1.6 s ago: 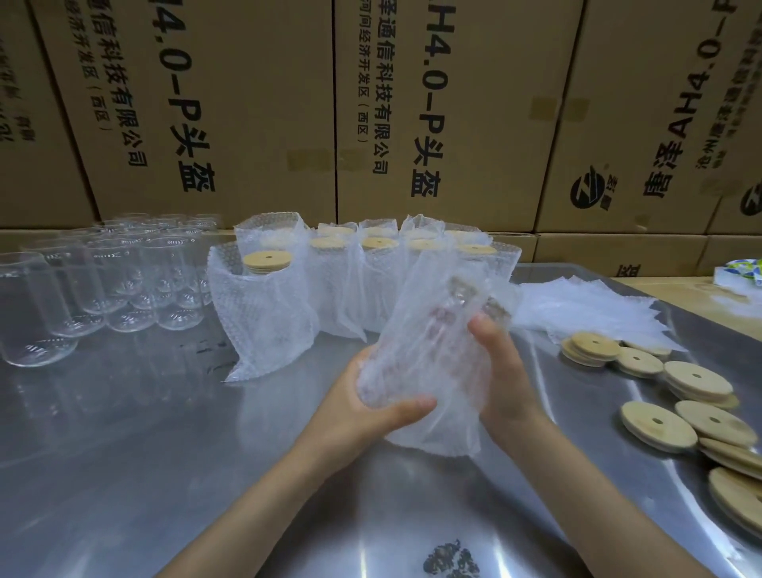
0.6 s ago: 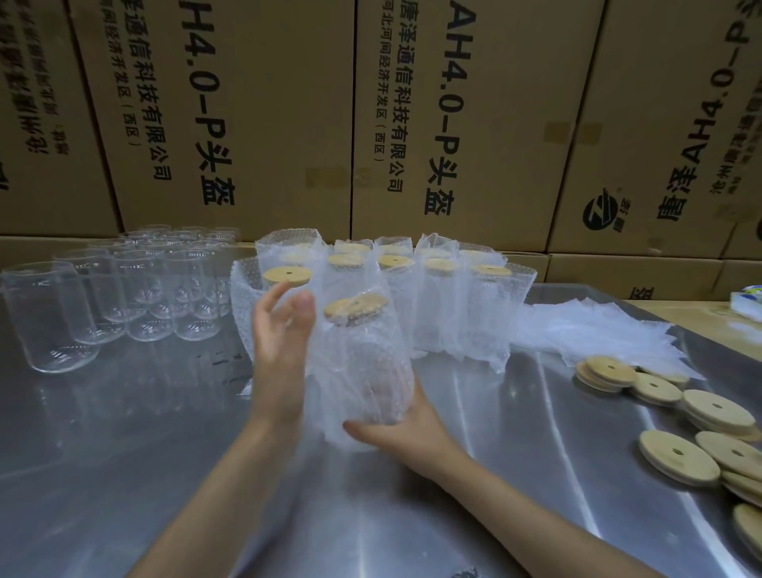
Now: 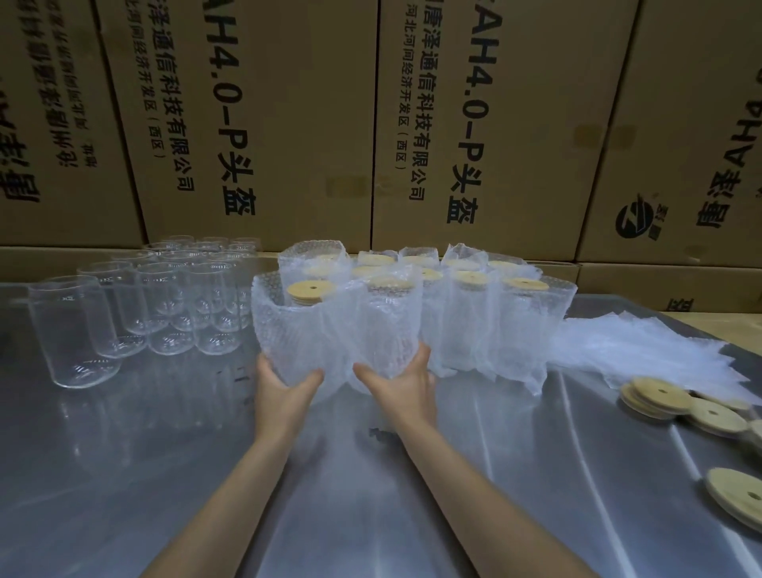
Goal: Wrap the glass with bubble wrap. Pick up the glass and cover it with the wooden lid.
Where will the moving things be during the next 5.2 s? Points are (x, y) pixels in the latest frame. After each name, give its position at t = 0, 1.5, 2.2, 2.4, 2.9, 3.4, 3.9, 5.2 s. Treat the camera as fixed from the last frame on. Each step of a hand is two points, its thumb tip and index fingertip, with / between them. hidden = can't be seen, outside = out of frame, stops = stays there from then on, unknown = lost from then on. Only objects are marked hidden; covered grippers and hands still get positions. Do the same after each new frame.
bubble-wrapped glass with wooden lid: (388, 328) (374, 341) stops
clear glass: (74, 333) (74, 333) (71, 326) (119, 346) (308, 458) (449, 417) (463, 419) (480, 416)
round wooden lid: (662, 394) (662, 394) (662, 394) (662, 394) (662, 394) (662, 394) (662, 394) (610, 399)
left hand: (322, 371)/(282, 344) (260, 401)/(232, 354) (114, 328)/(92, 284) (120, 375)/(139, 345) (319, 495)/(324, 482) (481, 456)/(428, 363) (477, 439)/(440, 372) (474, 454)/(450, 397)
right hand: (355, 362)/(408, 339) (375, 420)/(397, 405) (370, 419)/(391, 396) (370, 418)/(398, 391) (315, 511)/(339, 402) (419, 443)/(454, 368) (451, 439)/(467, 377) (594, 404)/(606, 391)

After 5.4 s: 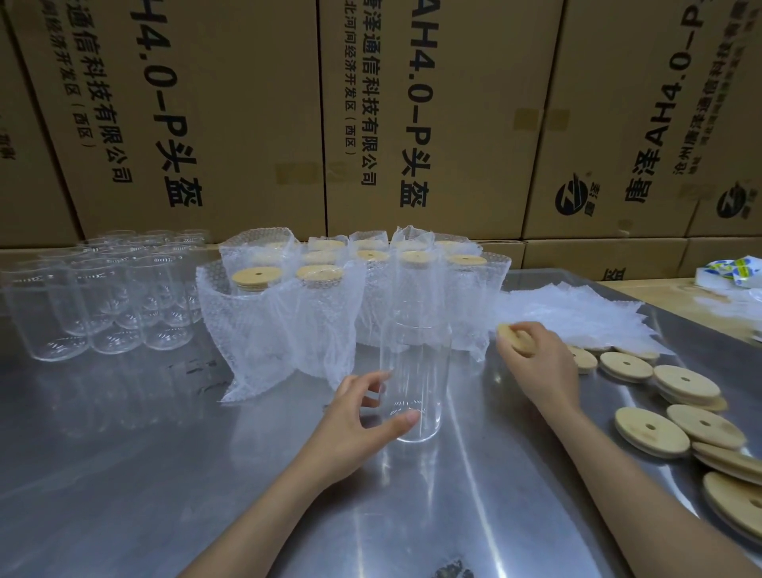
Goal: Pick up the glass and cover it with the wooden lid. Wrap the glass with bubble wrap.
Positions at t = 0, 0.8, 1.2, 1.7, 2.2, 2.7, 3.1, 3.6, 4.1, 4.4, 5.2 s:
clear glass: (416, 379) (415, 378) (415, 380) (420, 378) (421, 376) (421, 375) (420, 379) (422, 382) (422, 382) (427, 372) (503, 319)
round wooden lid: (517, 341) (417, 311) (416, 314) (423, 313) (424, 313) (424, 312) (424, 313) (423, 313) (423, 313) (424, 312) (548, 325)
bubble wrap bag: hidden hidden hidden (565, 314) (561, 313) (548, 309) (535, 267) (424, 293) (388, 359) (379, 391) (441, 490)
left hand: (413, 413)/(395, 367) (419, 412)/(397, 370) (420, 411)/(398, 369) (421, 425)/(399, 373) (424, 426)/(403, 377) (425, 425)/(405, 373) (421, 407)/(395, 365) (357, 342)/(310, 289) (365, 390)/(372, 382) (369, 426)/(371, 401) (466, 447)/(448, 489)
right hand: (501, 336)/(510, 329) (412, 320)/(400, 308) (404, 328)/(399, 309) (494, 345)/(501, 332) (531, 341)/(553, 323) (550, 319)/(549, 330) (538, 314)/(526, 314) (504, 323)/(475, 303) (446, 339)/(478, 287) (410, 374)/(436, 305) (540, 304)/(530, 317)

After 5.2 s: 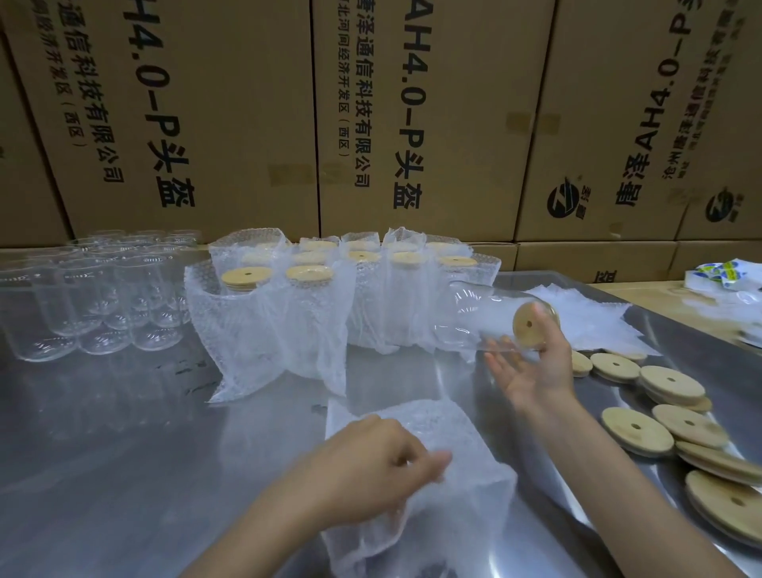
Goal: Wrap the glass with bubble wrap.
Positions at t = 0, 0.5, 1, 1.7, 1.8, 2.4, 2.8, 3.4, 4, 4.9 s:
clear glass: (491, 319) (458, 328) (452, 337) (432, 355) (434, 356) (406, 355) (403, 362) (417, 358) (412, 360) (402, 330)
round wooden lid: (535, 325) (512, 288) (510, 293) (490, 338) (492, 338) (475, 345) (465, 356) (475, 359) (472, 359) (437, 277)
bubble wrap bag: (423, 489) (389, 442) (394, 386) (397, 387) (396, 384) (381, 359) (390, 368) (415, 345) (412, 352) (397, 333)
left hand: (451, 446)/(433, 489) (402, 374)/(414, 384) (369, 337)/(379, 347) (344, 350)/(312, 336) (356, 358)/(343, 375) (367, 349)/(317, 310) (399, 373)/(381, 324) (389, 358)/(359, 323) (380, 352)/(349, 307) (372, 333)/(369, 338)
right hand: (528, 305)/(517, 318) (507, 300)/(482, 284) (459, 329)/(508, 281) (455, 335)/(474, 319) (456, 334)/(466, 320) (447, 344)/(447, 319) (450, 341)/(426, 330) (465, 336)/(449, 335) (460, 341)/(441, 341) (364, 412)/(346, 393)

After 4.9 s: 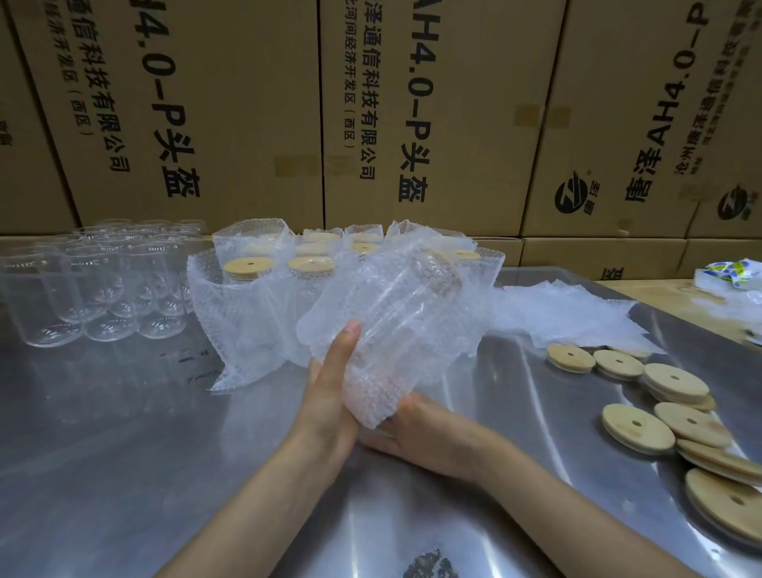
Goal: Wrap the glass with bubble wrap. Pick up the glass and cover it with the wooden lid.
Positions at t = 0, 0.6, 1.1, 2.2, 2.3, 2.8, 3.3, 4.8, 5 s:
clear glass: (402, 322) (450, 363) (413, 389) (410, 313) (402, 310) (370, 313) (369, 312) (364, 307) (364, 307)
round wooden lid: (438, 269) (490, 295) (409, 320) (425, 267) (411, 264) (371, 264) stops
bubble wrap bag: (396, 324) (439, 369) (414, 398) (409, 318) (400, 316) (371, 319) (370, 317) (360, 311) (360, 311)
clear glass: (152, 291) (152, 291) (152, 291) (152, 291) (152, 291) (152, 291) (152, 291) (155, 295) (159, 314)
left hand: (372, 324)/(369, 329) (449, 408)/(426, 352) (442, 398)/(418, 340) (272, 336)/(218, 321) (250, 329)/(179, 333) (282, 335)/(217, 316) (284, 347)/(216, 321) (160, 310)/(173, 298) (183, 330)/(191, 324)
right hand: (364, 403)/(347, 384) (472, 309)/(436, 298) (401, 381)/(394, 326) (374, 312)/(439, 302) (366, 314)/(428, 299) (343, 323)/(398, 295) (337, 327)/(404, 300) (309, 379)/(312, 384) (297, 381)/(303, 371)

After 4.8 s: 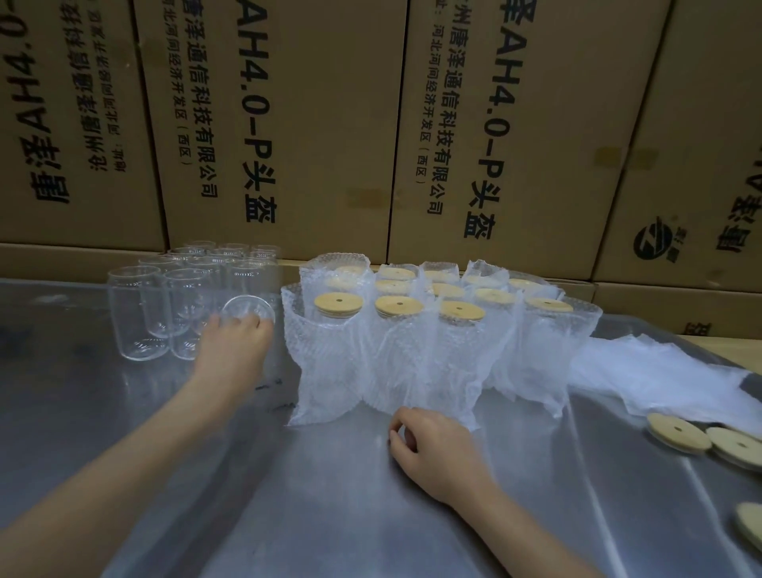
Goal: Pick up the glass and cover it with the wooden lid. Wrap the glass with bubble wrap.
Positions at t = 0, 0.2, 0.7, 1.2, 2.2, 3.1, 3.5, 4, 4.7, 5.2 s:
clear glass: (248, 324) (263, 350) (439, 460) (482, 455) (489, 452) stops
round wooden lid: (679, 433) (679, 433) (679, 433) (679, 433) (626, 431) (508, 374) (510, 380) (505, 376) stops
bubble wrap bag: hidden hidden hidden hidden hidden hidden hidden (687, 391) (657, 375) (661, 369)
left hand: (249, 339)/(261, 327) (281, 367)/(286, 361) (465, 416)/(477, 396) (516, 481)/(478, 419) (517, 490)/(478, 422) (521, 484)/(482, 420) (520, 484)/(481, 419) (519, 491)/(482, 423) stops
right hand: (390, 426)/(391, 432) (381, 430)/(385, 418) (394, 490)/(428, 399) (487, 484)/(486, 397) (596, 432)/(608, 429) (496, 378)/(482, 362) (489, 386)/(481, 373) (533, 381)/(520, 347) (609, 405)/(635, 390) (627, 397)/(634, 407)

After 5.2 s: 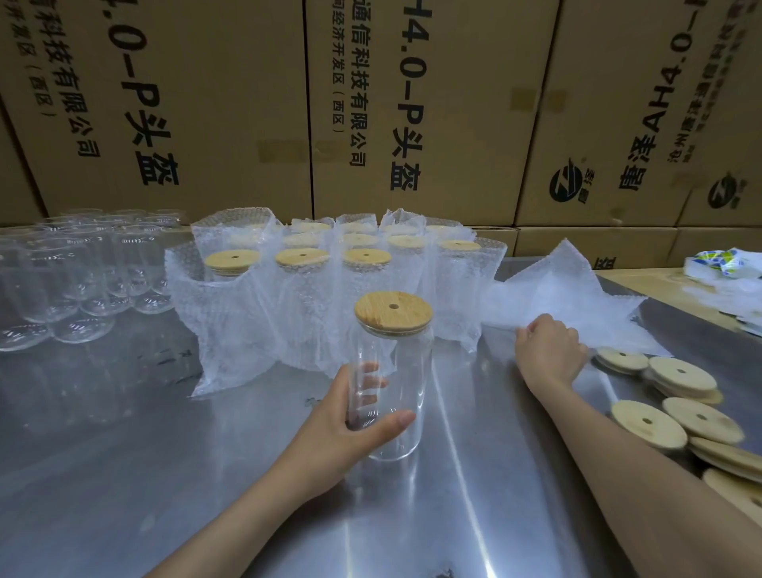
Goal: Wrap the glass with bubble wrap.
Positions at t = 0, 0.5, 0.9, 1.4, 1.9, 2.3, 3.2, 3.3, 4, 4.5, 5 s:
clear glass: (389, 386) (388, 389) (389, 394) (389, 394) (399, 390) (413, 381) (442, 350) (446, 345) (402, 388) (392, 390) (396, 375)
round wooden lid: (393, 311) (391, 313) (392, 319) (392, 319) (411, 314) (455, 314) (502, 325) (503, 324) (457, 348) (455, 356) (458, 376)
bubble wrap bag: (557, 296) (517, 317) (512, 276) (391, 296) (297, 317) (302, 333) (292, 459) (296, 458) (245, 425) (230, 437) (271, 357)
left hand: (408, 420)/(386, 365) (419, 418)/(363, 343) (421, 401)/(370, 321) (288, 324)/(307, 297) (248, 298)/(288, 338) (243, 325)/(289, 334) (345, 443)/(325, 455) (360, 444)/(338, 463) (333, 349)/(311, 410) (310, 335)/(301, 403) (385, 393)/(375, 338)
right hand: (531, 325)/(537, 334) (540, 306)/(530, 327) (468, 348)/(466, 352) (431, 360)/(424, 317) (392, 375)/(432, 307) (419, 352)/(466, 308) (483, 316)/(479, 308) (488, 314)/(480, 314) (431, 349)/(428, 325) (436, 353)/(430, 334) (443, 349)/(422, 345)

